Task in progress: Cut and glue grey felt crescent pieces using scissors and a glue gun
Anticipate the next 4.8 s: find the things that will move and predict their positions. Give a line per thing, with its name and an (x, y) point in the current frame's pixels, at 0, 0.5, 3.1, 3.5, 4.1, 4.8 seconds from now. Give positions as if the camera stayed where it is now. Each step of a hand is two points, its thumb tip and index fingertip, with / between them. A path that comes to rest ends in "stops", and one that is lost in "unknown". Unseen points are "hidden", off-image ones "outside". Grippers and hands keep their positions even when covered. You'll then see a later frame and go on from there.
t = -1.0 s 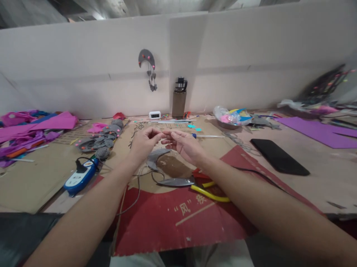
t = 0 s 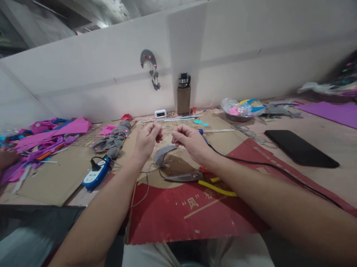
grey felt crescent: (161, 154) (163, 153) hidden (162, 152) (119, 114) (108, 115)
scissors with red and yellow handles: (201, 177) (201, 177) hidden (229, 150) (226, 154) (226, 154)
thin grey string: (147, 176) (147, 176) (147, 176) (146, 172) (136, 135) (130, 134)
left hand: (160, 125)/(162, 134) (166, 157)/(163, 148) unknown
right hand: (172, 131)/(173, 135) (176, 145)/(175, 140) unknown

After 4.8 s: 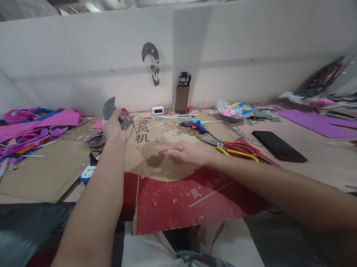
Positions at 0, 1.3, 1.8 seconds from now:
grey felt crescent: (109, 108) (109, 110) (125, 111)
left hand: (120, 108)/(115, 111) (120, 111)/(116, 114) (135, 111)/(130, 114)
right hand: (167, 153)/(155, 153) (153, 232)/(132, 203) (190, 220)/(172, 179)

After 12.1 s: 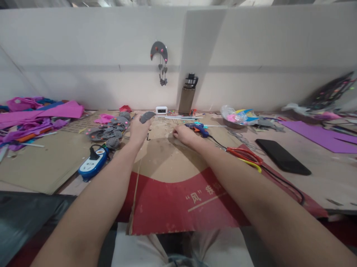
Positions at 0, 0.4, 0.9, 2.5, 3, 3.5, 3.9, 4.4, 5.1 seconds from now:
grey felt crescent: (146, 116) (147, 117) (146, 117) (143, 115) (143, 116) (143, 115) (144, 122) (140, 119) (140, 118)
left hand: (150, 121)/(149, 120) (149, 121)/(149, 121) (149, 121)/(149, 121) (147, 119)/(147, 117) (147, 120)/(145, 117) (149, 120)/(146, 118) (145, 113)/(146, 114) (140, 110)/(141, 113) (141, 109)/(142, 111)
right hand: (176, 134)/(174, 137) (175, 137)/(173, 137) (180, 132)/(177, 131) (161, 137)/(163, 137) (179, 206)/(182, 220) (158, 213)/(153, 221) (149, 206)/(142, 218) (156, 140)/(157, 132) (162, 143)/(163, 142)

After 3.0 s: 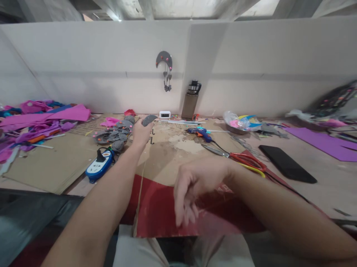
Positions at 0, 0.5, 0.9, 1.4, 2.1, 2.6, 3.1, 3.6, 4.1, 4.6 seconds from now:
grey felt crescent: (148, 120) (149, 119) (149, 126) (145, 124) (146, 123) (158, 123) (146, 125) (144, 125) stops
left hand: (152, 124)/(151, 121) (154, 124)/(152, 122) (151, 117)/(151, 119) (146, 115)/(147, 117) (147, 114)/(148, 115) (154, 114)/(159, 116) (143, 117)/(147, 117) (140, 116)/(144, 117) stops
right hand: (185, 208)/(188, 222) (163, 216)/(159, 223) (155, 208)/(149, 219) (161, 144)/(161, 135) (167, 147)/(168, 146) (165, 150)/(168, 152) (166, 152)/(164, 150) (153, 180)/(143, 179) (154, 169)/(151, 166) (164, 143)/(159, 142)

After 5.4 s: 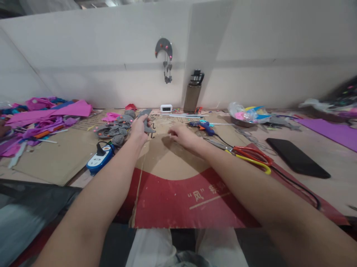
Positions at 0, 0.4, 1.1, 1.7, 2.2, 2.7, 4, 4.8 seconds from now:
grey felt crescent: (146, 122) (146, 121) (142, 120) (142, 119) (143, 120) (162, 123) (172, 131) (171, 138)
left hand: (147, 115)/(145, 116) (149, 116)/(147, 116) (144, 116)/(142, 116) (144, 116)/(142, 116) (145, 116)/(143, 116) (161, 110)/(165, 118) (183, 133)/(178, 133) (184, 125)/(178, 131)
right hand: (173, 136)/(169, 135) (169, 139)/(167, 140) (167, 140)/(163, 137) (150, 241)/(136, 236) outside (182, 121)/(183, 118) (180, 130)/(181, 134) (180, 127)/(178, 129)

